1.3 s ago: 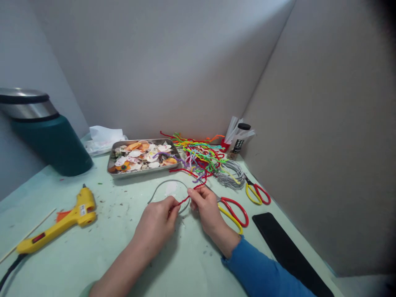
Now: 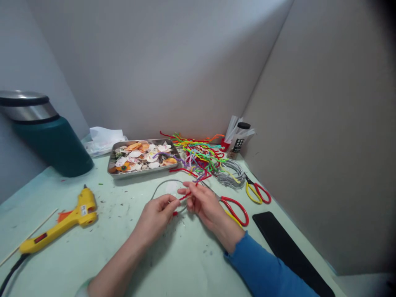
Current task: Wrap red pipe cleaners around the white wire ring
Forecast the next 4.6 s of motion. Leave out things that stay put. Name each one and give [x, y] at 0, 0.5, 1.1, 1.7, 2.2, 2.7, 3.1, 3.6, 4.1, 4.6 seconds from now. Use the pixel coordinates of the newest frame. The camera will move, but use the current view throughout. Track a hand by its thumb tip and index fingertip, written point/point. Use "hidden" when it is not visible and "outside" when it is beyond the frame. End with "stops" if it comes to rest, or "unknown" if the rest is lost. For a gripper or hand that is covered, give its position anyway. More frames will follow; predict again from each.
red pipe cleaner: [188, 194] [194, 189] [189, 186] [186, 185] [180, 204] [181, 197] [180, 200] [180, 199] [179, 202] [180, 197]
left hand: [183, 200]/[179, 210] [183, 207]/[183, 214] [180, 199]/[180, 206] [176, 198]/[179, 206] [181, 204]/[175, 216] [176, 198]/[172, 213] [176, 198]/[173, 205] [179, 199]/[175, 202] [178, 200]/[176, 207] [170, 195]/[170, 201]
right hand: [191, 183]/[185, 185] [184, 192]/[186, 202] [181, 196]/[183, 201] [185, 198]/[185, 202] [186, 206]/[182, 209] [181, 202]/[180, 195] [180, 203]/[179, 204] [182, 201]/[182, 205] [181, 202]/[181, 205] [184, 197]/[184, 203]

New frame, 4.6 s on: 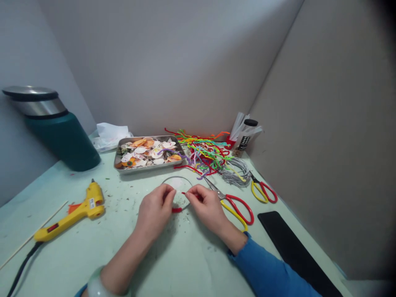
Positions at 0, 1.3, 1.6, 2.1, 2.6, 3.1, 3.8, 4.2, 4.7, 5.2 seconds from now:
white wire ring partly wrapped in red: [177, 192] [188, 183] [189, 184] [185, 188] [183, 184] [182, 186] [176, 186] [177, 189] stops
red pipe cleaner: [184, 194] [189, 192] [188, 193] [187, 197] [189, 194] [183, 187] [194, 173] hidden hidden hidden
left hand: [174, 191]/[174, 197] [186, 195]/[188, 196] [187, 195]/[188, 196] [181, 191]/[184, 199] [175, 186]/[176, 191] [171, 186]/[172, 187] [169, 181]/[172, 187] [173, 186]/[174, 198] [177, 186]/[178, 200] [174, 184]/[177, 198]
right hand: [188, 194]/[188, 199] [194, 197]/[192, 196] [193, 200]/[189, 199] [190, 202]/[185, 200] [188, 197]/[190, 189] [188, 191]/[182, 196] [202, 181]/[196, 184] [215, 143]/[213, 141] [196, 171]/[192, 162] [218, 151]/[213, 143]

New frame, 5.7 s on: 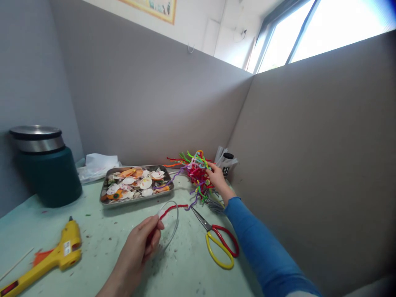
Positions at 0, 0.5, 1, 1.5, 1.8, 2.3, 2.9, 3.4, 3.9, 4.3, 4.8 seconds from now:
white wire ring partly wrapped in red: [167, 223] [156, 216] [155, 206] [161, 209] [160, 209] [160, 210] [139, 211] [154, 213] [161, 216] stops
red pipe cleaner: [173, 207] [173, 207] [168, 210] [169, 220] [171, 223] [166, 224] [163, 215] [154, 254] [171, 259] [171, 267] [160, 266]
bunch of multicolored pipe cleaners: [196, 172] [189, 180] [193, 184] stops
left hand: [159, 214]/[164, 229] [151, 212]/[156, 221] [152, 212]/[157, 218] [160, 218]/[164, 218] [167, 218]/[163, 222] [162, 214]/[160, 216] [148, 210]/[145, 214] [158, 212]/[155, 220] [173, 229]/[171, 231] [175, 233]/[168, 229] [174, 228]/[170, 234]
right hand: [207, 171]/[203, 163] [198, 184]/[195, 182] [174, 207]/[175, 210] [176, 221]/[173, 224] [173, 225]/[170, 229] [169, 228]/[163, 237] [182, 214]/[179, 214] [162, 251]/[161, 251] [176, 228]/[171, 228] [175, 233]/[165, 234] [175, 227]/[171, 228]

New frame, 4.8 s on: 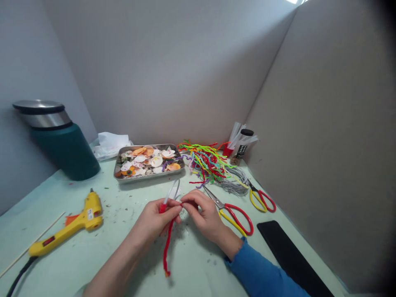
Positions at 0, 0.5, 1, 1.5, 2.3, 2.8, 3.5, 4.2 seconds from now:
white wire ring partly wrapped in red: [171, 194] [173, 193] [174, 194] [170, 192] [164, 188] [156, 190] [155, 188] [144, 188]
red pipe cleaner: [168, 241] [170, 236] [168, 235] [167, 232] [174, 214] [180, 215] [177, 209] [166, 199]
left hand: [184, 205]/[180, 209] [183, 204]/[181, 205] [183, 206]/[182, 207] [182, 203]/[178, 206] [177, 198]/[175, 204] [177, 201]/[179, 204] [176, 196]/[176, 203] [165, 187]/[164, 187]
right hand: [186, 204]/[182, 204] [186, 205]/[183, 205] [188, 206]/[183, 208] [186, 197]/[184, 204] [171, 218]/[172, 227] [183, 216]/[188, 232] [176, 214]/[179, 228] [175, 213]/[172, 225]

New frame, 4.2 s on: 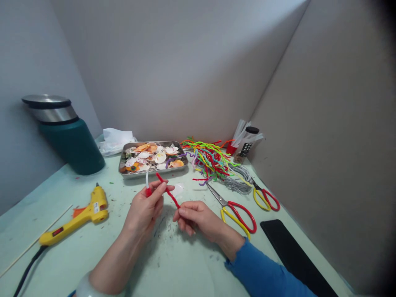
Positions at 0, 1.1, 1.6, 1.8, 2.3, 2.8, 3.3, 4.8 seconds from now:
white wire ring partly wrapped in red: [148, 183] [164, 185] [163, 185] [163, 185] [167, 183] [162, 184] [162, 184] [167, 184]
red pipe cleaner: [170, 195] [160, 189] [158, 187] [158, 190] [165, 208] [156, 197] [158, 199] [162, 226]
left hand: [169, 182]/[168, 183] [180, 195]/[178, 202] [182, 195]/[180, 199] [183, 195]/[180, 196] [184, 201]/[184, 199] [179, 192]/[181, 204] [182, 194]/[180, 196] [186, 195]/[182, 206]
right hand: [179, 209]/[175, 221] [188, 200]/[184, 202] [185, 201]/[183, 200] [187, 200]/[186, 201] [187, 198]/[187, 201] [187, 202]/[187, 208] [187, 201]/[186, 201] [190, 200]/[185, 206]

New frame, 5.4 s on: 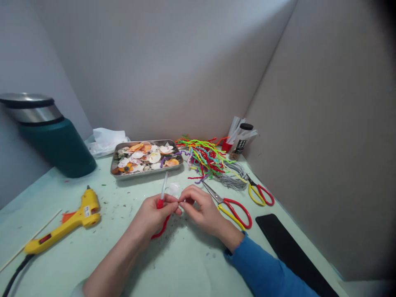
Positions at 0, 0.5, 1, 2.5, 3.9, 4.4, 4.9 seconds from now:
white wire ring partly wrapped in red: [163, 188] [162, 188] [156, 183] hidden [143, 185] [140, 185] [138, 186]
red pipe cleaner: [166, 223] [168, 230] [162, 216] hidden [159, 214] stops
large red and yellow scissors: [222, 203] [222, 203] [220, 205] [197, 205] [198, 208] [199, 204] [198, 204]
left hand: [182, 202]/[178, 205] [181, 200]/[177, 207] [176, 194]/[171, 198] unknown
right hand: [184, 202]/[179, 204] [190, 200]/[189, 194] [232, 218]/[227, 208] [201, 213]/[196, 198] stops

